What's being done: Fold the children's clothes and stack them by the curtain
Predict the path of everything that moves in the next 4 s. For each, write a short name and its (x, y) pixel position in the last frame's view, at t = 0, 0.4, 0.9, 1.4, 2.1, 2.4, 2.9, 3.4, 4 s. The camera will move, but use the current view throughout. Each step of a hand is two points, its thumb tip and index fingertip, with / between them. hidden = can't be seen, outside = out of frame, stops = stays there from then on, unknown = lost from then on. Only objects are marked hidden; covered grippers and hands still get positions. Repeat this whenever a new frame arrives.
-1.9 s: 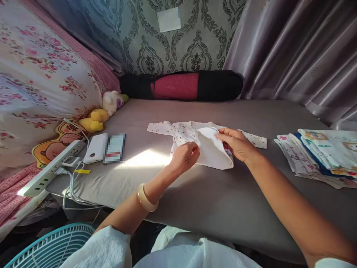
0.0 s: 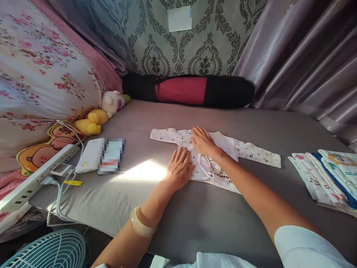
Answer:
left hand: (192, 165)/(190, 153) (194, 167)/(199, 158) (197, 171)/(203, 173) (209, 170)/(210, 166) (213, 175)/(214, 161) (215, 169)/(214, 162) (213, 168)/(208, 154) (210, 165)/(197, 148) (210, 163)/(205, 149)
right hand: (193, 138)/(192, 131) (202, 130)/(197, 129) (211, 141)/(209, 141) (213, 162)/(213, 151) (214, 147)/(217, 139) (220, 134)/(218, 134) (217, 131)/(216, 132) (196, 130)/(194, 130) (209, 137)/(207, 130)

